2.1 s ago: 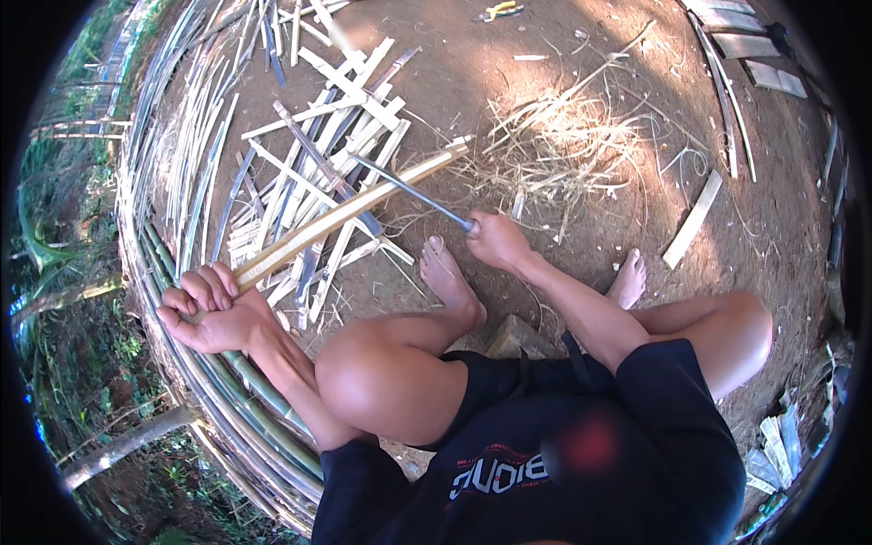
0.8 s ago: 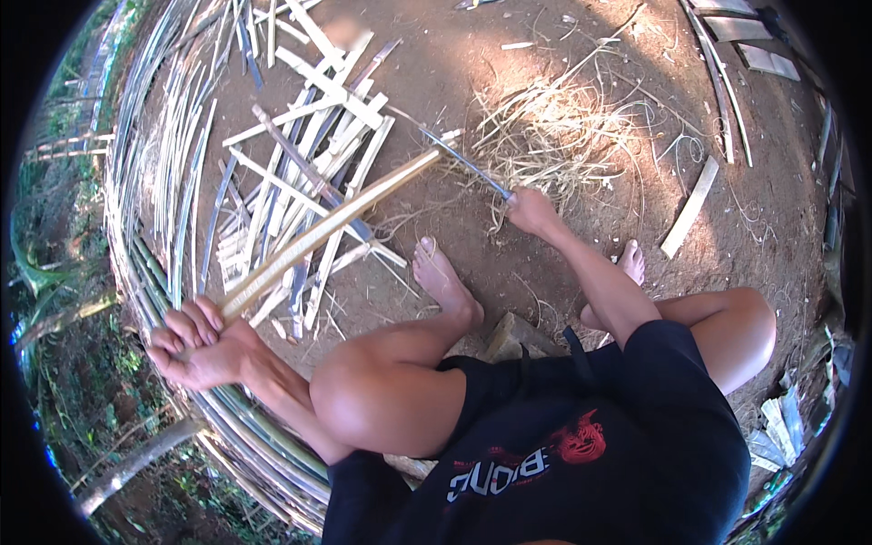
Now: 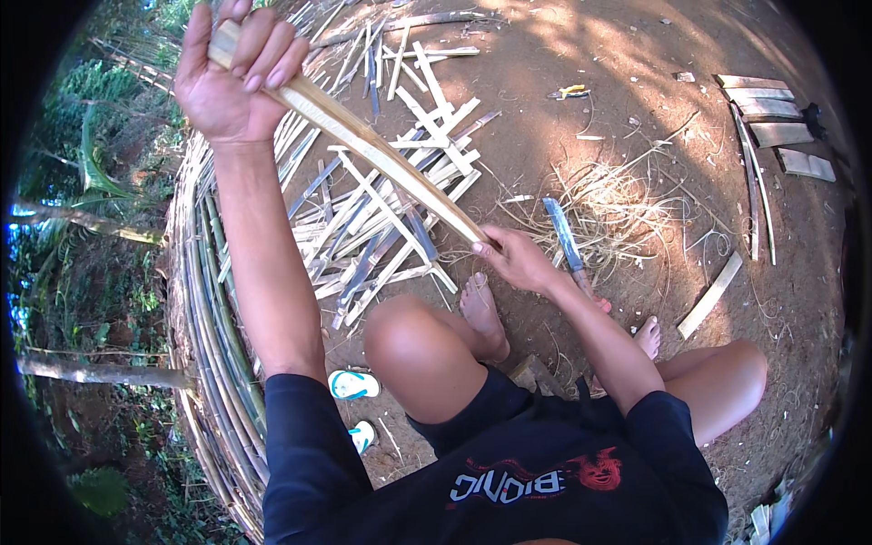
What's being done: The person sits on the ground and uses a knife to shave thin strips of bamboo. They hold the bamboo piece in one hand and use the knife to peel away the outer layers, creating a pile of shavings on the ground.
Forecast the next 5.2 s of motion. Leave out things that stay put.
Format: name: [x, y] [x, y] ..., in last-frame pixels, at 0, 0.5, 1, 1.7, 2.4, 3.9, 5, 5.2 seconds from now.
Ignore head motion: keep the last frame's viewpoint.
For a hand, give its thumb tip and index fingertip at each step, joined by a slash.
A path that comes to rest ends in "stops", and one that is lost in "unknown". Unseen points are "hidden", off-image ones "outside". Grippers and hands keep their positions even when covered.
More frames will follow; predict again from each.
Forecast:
long knife with reddish handle: [570, 249] [570, 249] [570, 249] [568, 245] [579, 214] [521, 219] [546, 217] [561, 221]
long flat bamboo strip: [365, 143] [519, 176] [517, 219] [454, 179] [448, 157] [463, 186] stops
left hand: [195, 10]/outside [477, 268]/[461, 222] [459, 285]/[457, 261] [332, 181]/[337, 172] [345, 133]/[360, 123] [343, 200]/[354, 181] [312, 189]/[328, 172] [313, 186]/[330, 173]
right hand: [478, 248]/[476, 232] [511, 193]/[506, 205] [522, 199]/[515, 212] [572, 290]/[586, 277] [546, 303]/[554, 287] [545, 275]/[546, 274] [557, 255]/[557, 253] [561, 254]/[561, 255]

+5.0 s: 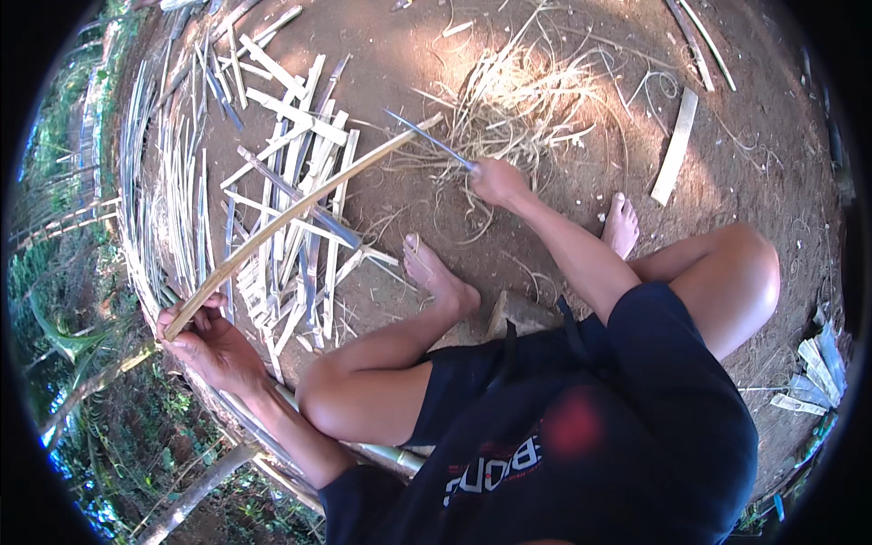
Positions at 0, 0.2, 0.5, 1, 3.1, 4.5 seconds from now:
long knife with reddish handle: [443, 147] [465, 140] [443, 158] [419, 185] [438, 182] [423, 177]
long flat bamboo strip: [302, 206] [306, 201] [290, 221] [284, 247] [280, 256] [283, 265]
left hand: [173, 345]/[177, 307] [171, 342]/[178, 307] [162, 358]/[157, 327] [165, 374]/[158, 348] [183, 351]/[175, 348] [195, 362]/[181, 360]
right hand: [478, 177]/[478, 173] [484, 172]/[485, 171] [474, 193]/[477, 189] [469, 206]/[472, 205] [479, 208]/[481, 204] [465, 202]/[468, 200]

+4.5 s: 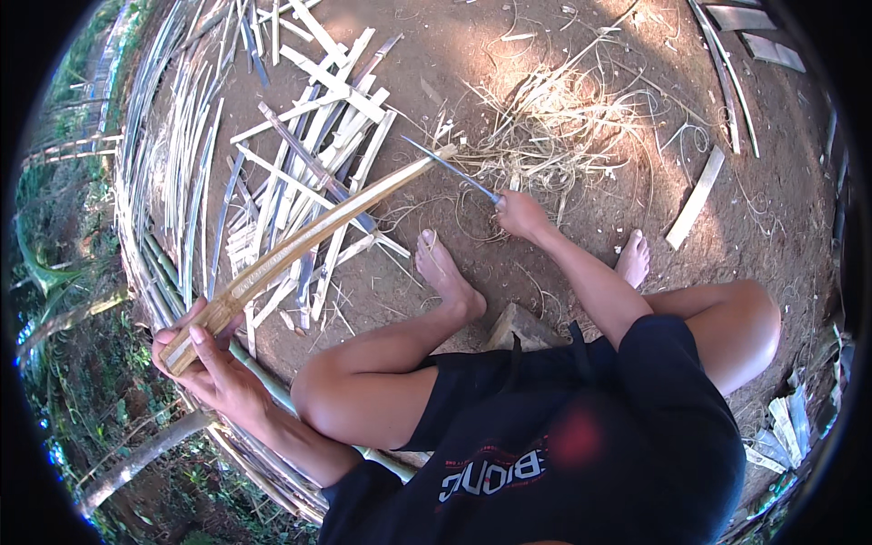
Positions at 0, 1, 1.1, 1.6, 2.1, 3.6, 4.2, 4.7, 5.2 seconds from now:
long knife with reddish handle: [462, 174] [337, 248] [400, 194] [341, 282] [424, 195] [455, 163] [484, 172] [493, 179] [498, 178]
long flat bamboo strip: [311, 236] [298, 260] [297, 253] [299, 260] [305, 239] [328, 216] [312, 226] [266, 269] [265, 292]
left hand: [190, 332]/[172, 325] [207, 348]/[180, 343] [202, 344]/[178, 340] [205, 346]/[177, 342] [196, 331]/[171, 325] [181, 326]/[168, 319] [181, 319]/[167, 310] [174, 329]/[167, 311] [177, 340]/[161, 311]
right hand: [493, 208]/[495, 206] [416, 269]/[418, 259] [456, 231]/[458, 224] [436, 287]/[423, 271] [479, 227]/[480, 223] [488, 195]/[490, 193] [511, 203]/[513, 202] [520, 217]/[524, 215] [516, 212]/[522, 215]

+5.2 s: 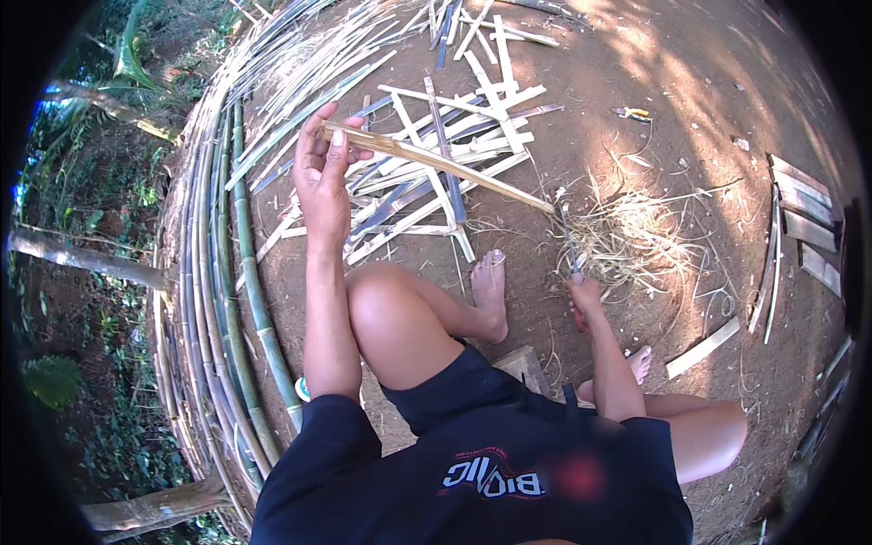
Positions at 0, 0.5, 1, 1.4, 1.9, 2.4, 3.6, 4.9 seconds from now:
long knife with reddish handle: [571, 249] [479, 175] [464, 194] [457, 207] [511, 212] [541, 231] [590, 223] [581, 251]
long flat bamboo strip: [439, 163] [457, 160] [471, 160] [460, 167] [460, 167] [463, 165] [579, 195] [451, 194]
left hand: [342, 129]/[336, 107] [387, 132]/[375, 120] [375, 138]/[369, 129] [358, 149]/[351, 136] [340, 146]/[338, 134] [331, 135]/[330, 123] [542, 217]/[570, 168] [303, 138]/[328, 137]
right hand: [568, 282]/[571, 286] [500, 252]/[515, 253] [509, 270]/[518, 268] [513, 274]/[518, 271] [543, 268]/[545, 267] [556, 276]/[557, 278] [567, 220]/[555, 233] [569, 284]/[575, 288]

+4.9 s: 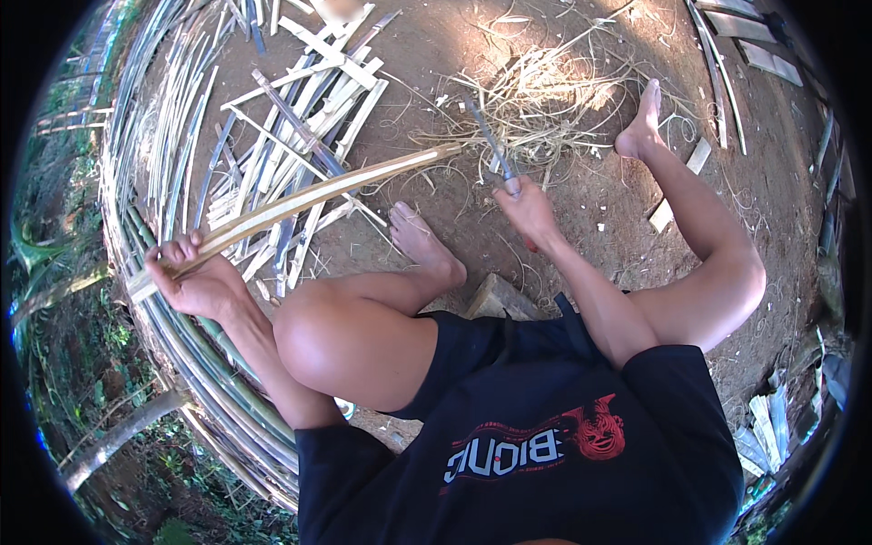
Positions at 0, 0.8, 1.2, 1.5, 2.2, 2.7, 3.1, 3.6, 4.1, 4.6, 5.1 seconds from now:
long knife with reddish handle: [496, 151] [455, 169] [461, 167] [472, 172] [440, 182] [482, 172] [456, 178] [448, 178] [449, 175] [446, 184] [433, 192]
long flat bamboo strip: [305, 198] [327, 197] [327, 206] [324, 211] [324, 208] [331, 193] [322, 200] [326, 211] [324, 218] stops
left hand: [142, 269]/[157, 251] [131, 286]/[171, 277] [139, 312]/[178, 299] [139, 316]/[180, 303] [149, 299]/[180, 283] [140, 287]/[174, 263] [134, 306]/[168, 280] [140, 321]/[183, 306] [149, 329]/[190, 320] [152, 320]/[192, 315] [150, 328]/[190, 326]
right hand: [502, 192]/[511, 191] [490, 210]/[492, 203] [492, 206]/[492, 202] [497, 215]/[496, 211] [479, 223]/[478, 217] [508, 214]/[508, 206] [483, 221]/[485, 214] [472, 227]/[475, 220] [478, 215]/[478, 209] [485, 221]/[484, 213] [479, 228]/[476, 222]

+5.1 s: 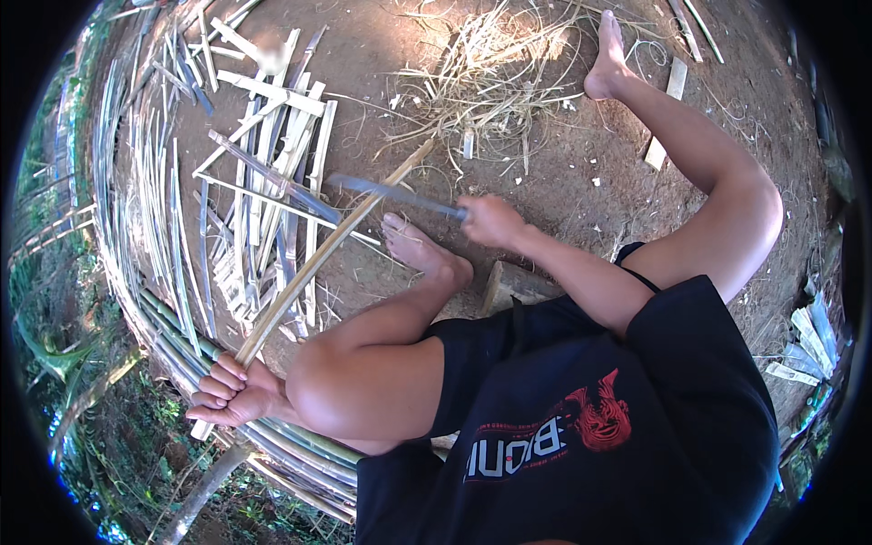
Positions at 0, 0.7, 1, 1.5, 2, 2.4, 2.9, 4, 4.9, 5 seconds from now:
long knife with reddish handle: [411, 200] [388, 231] [414, 197] [357, 250] [432, 178] [426, 183] [408, 194] [469, 164] [392, 199] [378, 215]
long flat bamboo strip: [309, 268] [311, 273] [309, 273] [304, 263] [303, 269] [305, 266] [290, 282] [276, 267] [290, 250] [285, 259]
left hand: [187, 417]/[221, 404] [192, 434]/[227, 421] [188, 428]/[223, 420] [169, 396]/[209, 389] [171, 396]/[208, 391] [178, 399]/[214, 388] [192, 445]/[199, 385] [168, 400]/[174, 365] [178, 380]/[188, 357] [179, 381]/[187, 360]
right hand: [469, 221]/[465, 215] [452, 240]/[445, 234] [472, 227]/[467, 219] [422, 257]/[417, 252] [480, 206]/[477, 203] [477, 220]/[470, 211] [468, 223]/[462, 218] [489, 201]/[488, 198] [457, 221]/[454, 213] [451, 225]/[449, 217]

